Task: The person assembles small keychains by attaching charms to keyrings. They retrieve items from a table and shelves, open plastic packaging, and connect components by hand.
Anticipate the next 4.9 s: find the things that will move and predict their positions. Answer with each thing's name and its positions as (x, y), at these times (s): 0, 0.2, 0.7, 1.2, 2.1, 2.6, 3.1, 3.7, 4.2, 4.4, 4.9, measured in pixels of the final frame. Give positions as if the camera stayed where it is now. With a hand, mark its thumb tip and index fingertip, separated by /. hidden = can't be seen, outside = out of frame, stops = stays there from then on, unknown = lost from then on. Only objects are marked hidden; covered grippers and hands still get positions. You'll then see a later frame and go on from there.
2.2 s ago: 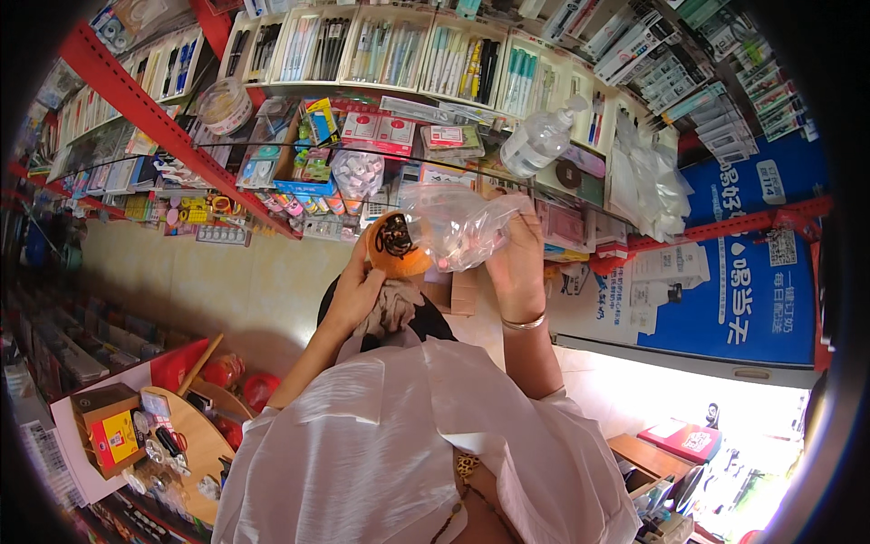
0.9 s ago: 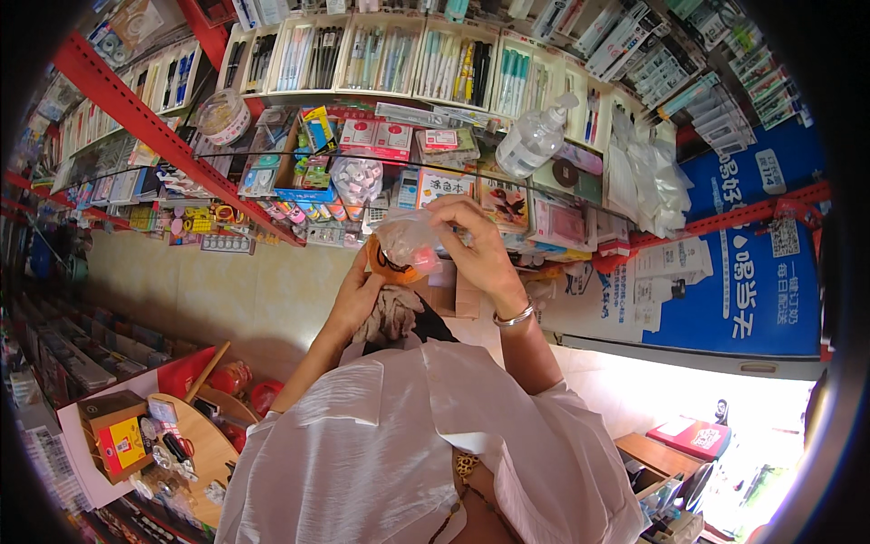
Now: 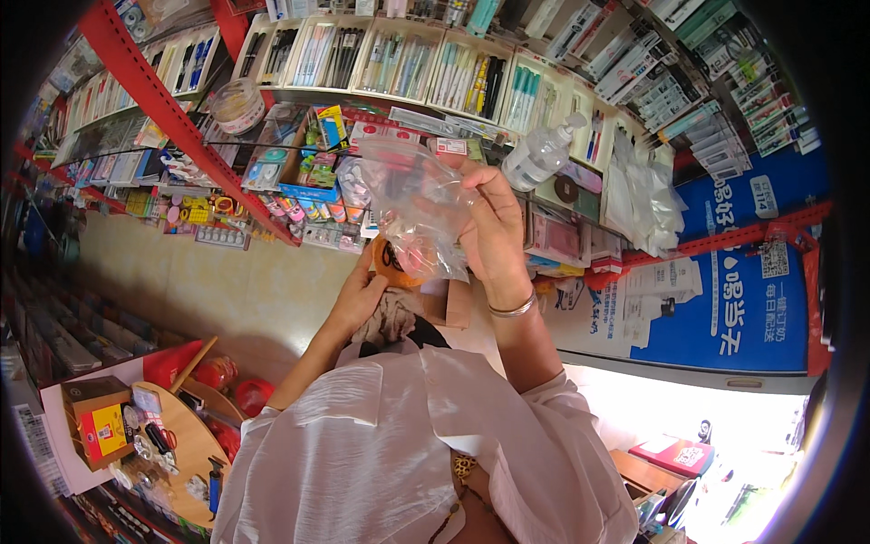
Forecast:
orange plastic cup: (393, 264) (388, 256) (385, 248) (387, 256) (296, 320) (186, 408) (184, 434) (156, 454) stops
clear plastic bag: (415, 207) (416, 211) (436, 217) (437, 228) (286, 332) (187, 414) (181, 436) (165, 446) stops
pink strap keychain with white charm: (412, 249) (403, 248) (396, 249) (398, 259) (229, 375) (189, 404) (185, 429) (168, 439) stops
brown cloth rag: (389, 320) (382, 314) (372, 309) (373, 318) (334, 371) (227, 407) (218, 427) (189, 432) (182, 439) (178, 451) (195, 491)
left hand: (384, 276)/(381, 237) (375, 272)/(372, 232) (365, 267)/(362, 228) (368, 275)/(364, 239) (302, 351)/(279, 331) (200, 421)/(194, 417) (196, 442)/(202, 437) (175, 435)/(180, 411) (174, 449)/(173, 431) (176, 461)/(171, 444) (184, 500)/(181, 485)
right hand: (466, 190)/(467, 185) (481, 207)/(483, 204) (495, 226)/(500, 224) (496, 227)/(498, 221) (328, 341)/(314, 341) (318, 330)/(319, 330) (228, 373)/(224, 370) (197, 432)/(178, 435) (194, 449)/(173, 454) (192, 459)/(172, 465) (192, 448)/(186, 454)

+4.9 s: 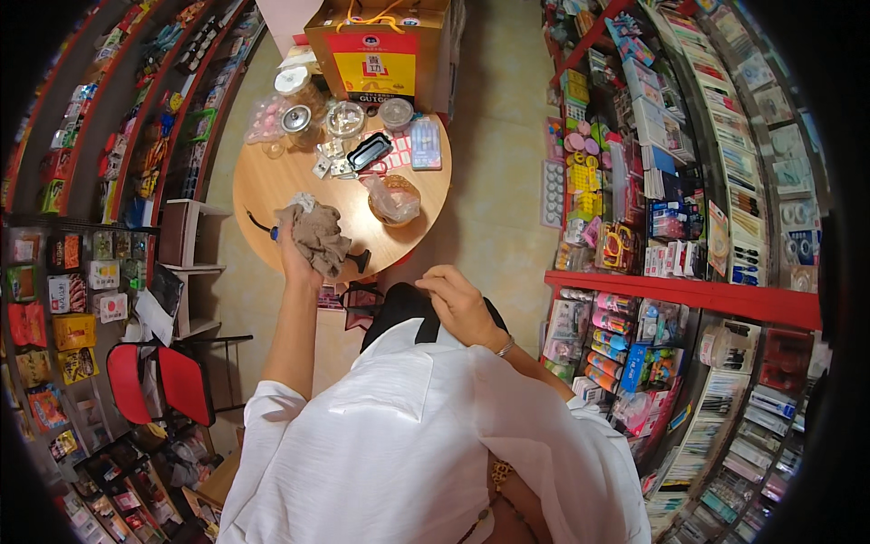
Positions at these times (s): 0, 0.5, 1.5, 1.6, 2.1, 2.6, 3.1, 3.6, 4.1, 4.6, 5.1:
clear plastic bag: (389, 199) (389, 199) (373, 199) (369, 198) (370, 199) (377, 200) (398, 208) (397, 207) (392, 209) (397, 201) (409, 201)
pink strap keychain with white charm: (398, 203) (398, 203) (398, 203) (398, 203) (398, 203) (398, 203) (398, 203) (398, 203) (398, 203) (398, 203) (384, 191)
brown cloth rag: (319, 237) (352, 219) (334, 210) stops
left hand: (298, 213)/(320, 208) (340, 210)/(322, 200) (368, 203)/(369, 207) (370, 203)/(370, 207) (376, 204)/(381, 211) (383, 208)/(384, 210) (388, 204)/(391, 207) (390, 202)/(394, 211) (380, 209)/(385, 217) (376, 221)/(377, 232) (402, 196)/(398, 204)
right hand: (433, 292)/(422, 283) (447, 259)/(439, 254) (389, 208)/(389, 196) (385, 209)/(387, 201) (387, 207)/(392, 202) (392, 206)/(394, 197) (394, 205)/(394, 203) (391, 198)/(395, 198) (394, 193)/(397, 190) (412, 173)/(412, 168) (404, 218)/(397, 214)

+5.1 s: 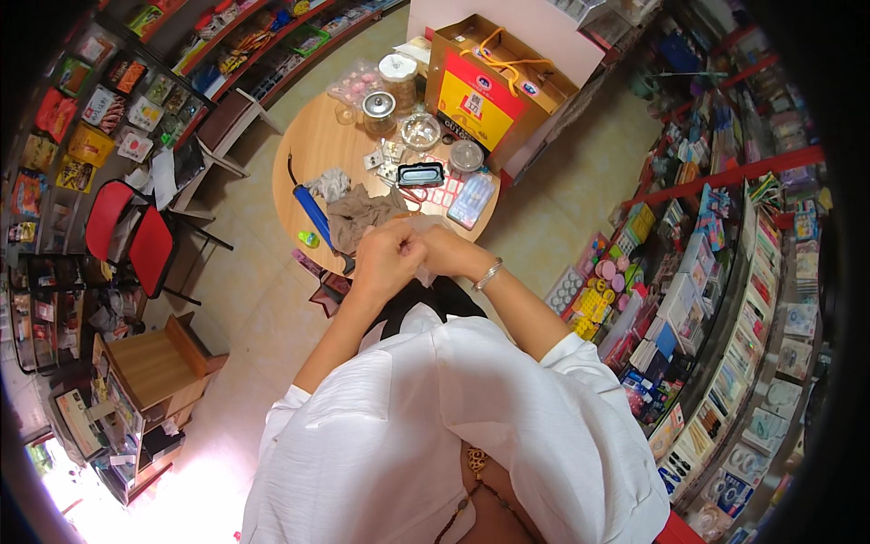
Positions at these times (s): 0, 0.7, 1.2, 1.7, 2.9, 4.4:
clear plastic bag: (423, 248) (438, 228) (434, 238) (425, 244) (383, 224) (393, 226)
pink strap keychain with white charm: (406, 217) (398, 197) (398, 214) (414, 226) (465, 202) (379, 228)
left hand: (418, 243)/(410, 247) (366, 228)/(374, 227) (385, 215)/(388, 218) (372, 214)/(373, 216) (338, 229)/(342, 229) (334, 210)/(384, 201)
right hand: (410, 257)/(407, 249) (433, 228)/(416, 193) (433, 236)/(412, 212) (425, 248)/(408, 219) (481, 234)/(470, 196) (419, 208)/(421, 210)

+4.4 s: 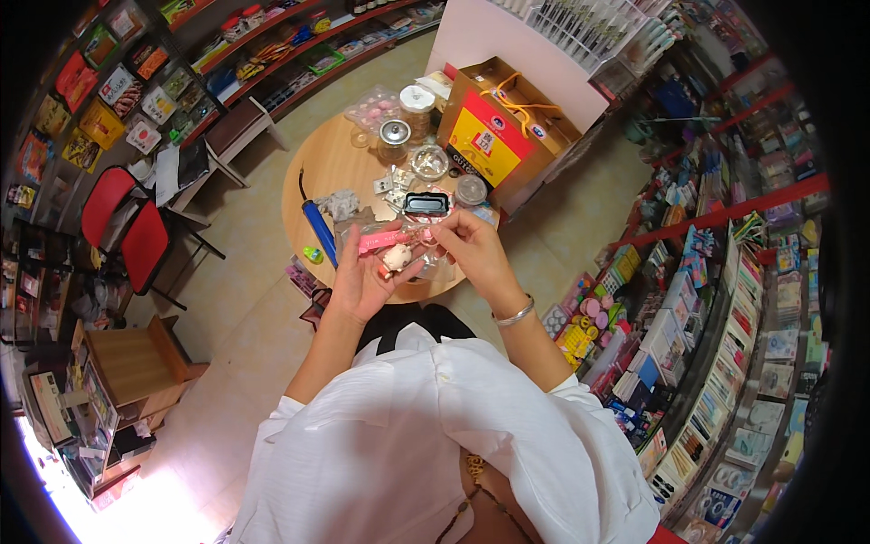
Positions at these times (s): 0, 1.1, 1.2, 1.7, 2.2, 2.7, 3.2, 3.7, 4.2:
pink strap keychain with white charm: (394, 248) (403, 229) (407, 226) (374, 252) (337, 304) (295, 414) outside outside outside
left hand: (354, 226)/(400, 222) (371, 251)/(388, 242) (369, 252)/(386, 244) (328, 244)/(341, 222) (314, 296)/(330, 272) (286, 414)/(262, 405) outside outside outside
right hand: (435, 231)/(436, 234) (423, 213)/(427, 212) (423, 211)/(427, 210) (376, 230)/(380, 232) (307, 251)/(307, 252) (293, 412)/(286, 415) outside outside outside

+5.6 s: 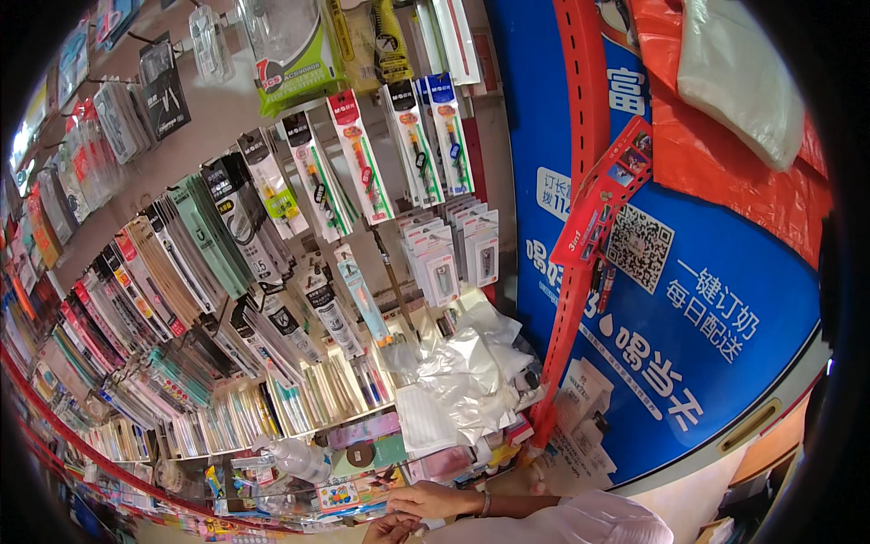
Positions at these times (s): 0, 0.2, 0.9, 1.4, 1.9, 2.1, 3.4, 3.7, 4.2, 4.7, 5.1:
pink strap keychain with white charm: hidden (423, 529) (404, 540) (400, 540) outside outside (391, 540) (393, 540) (388, 543) outside outside
left hand: (410, 520)/(421, 520) (416, 521)/(426, 518) (394, 540)/(404, 536) outside/(402, 538) outside outside outside outside outside outside outside
right hand: (392, 506)/(389, 505) (398, 500)/(390, 498) (376, 519)/(369, 518) (377, 521)/(372, 518) (378, 534)/(375, 532) (371, 538)/(369, 536) (385, 496)/(380, 493) (422, 447)/(418, 448) (469, 321)/(459, 312) (470, 276)/(452, 270) (474, 276)/(447, 264)

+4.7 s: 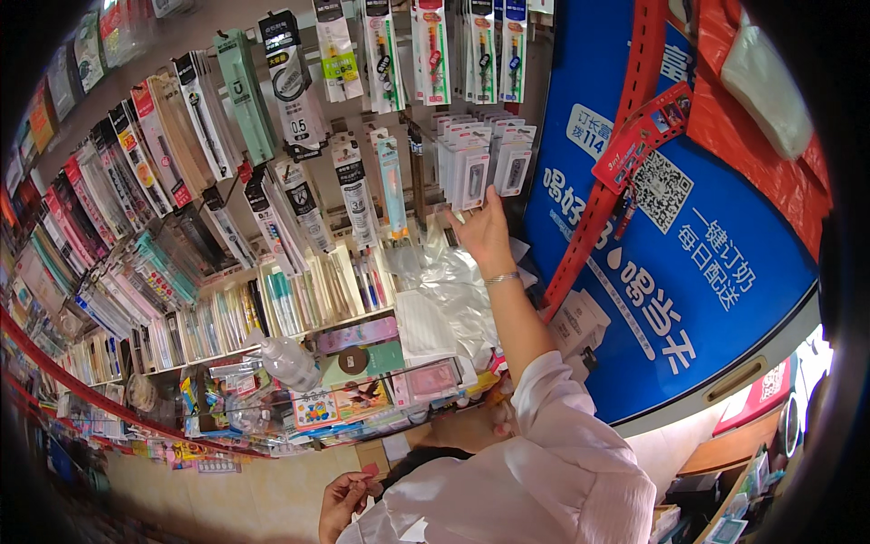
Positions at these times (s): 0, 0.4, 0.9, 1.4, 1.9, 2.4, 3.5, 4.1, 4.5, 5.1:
pink strap keychain with white charm: (368, 473) (370, 475) (372, 477) (371, 476) (371, 474) (371, 474) (369, 472) (350, 432) hidden hidden
stack of white blister packs: (464, 163) (465, 161) (464, 162) (465, 161) (465, 164) (467, 166) (486, 174) (554, 193) (588, 289) (582, 342)
left hand: (361, 482)/(371, 479) (366, 485)/(373, 480) (367, 487)/(373, 481) (366, 485)/(373, 479) (366, 484)/(373, 478) (367, 485)/(373, 478) (367, 482)/(371, 475) (332, 452)/(354, 429) (455, 220)/(454, 206) (440, 179)/(441, 182)
right hand: (493, 187)/(472, 181) (492, 191)/(466, 175) (484, 191)/(464, 177) (485, 189)/(466, 177) (501, 195)/(466, 180) (487, 190)/(471, 174) (514, 202)/(503, 177) (588, 249)/(569, 196) (622, 346)/(601, 288) (614, 382)/(586, 336)

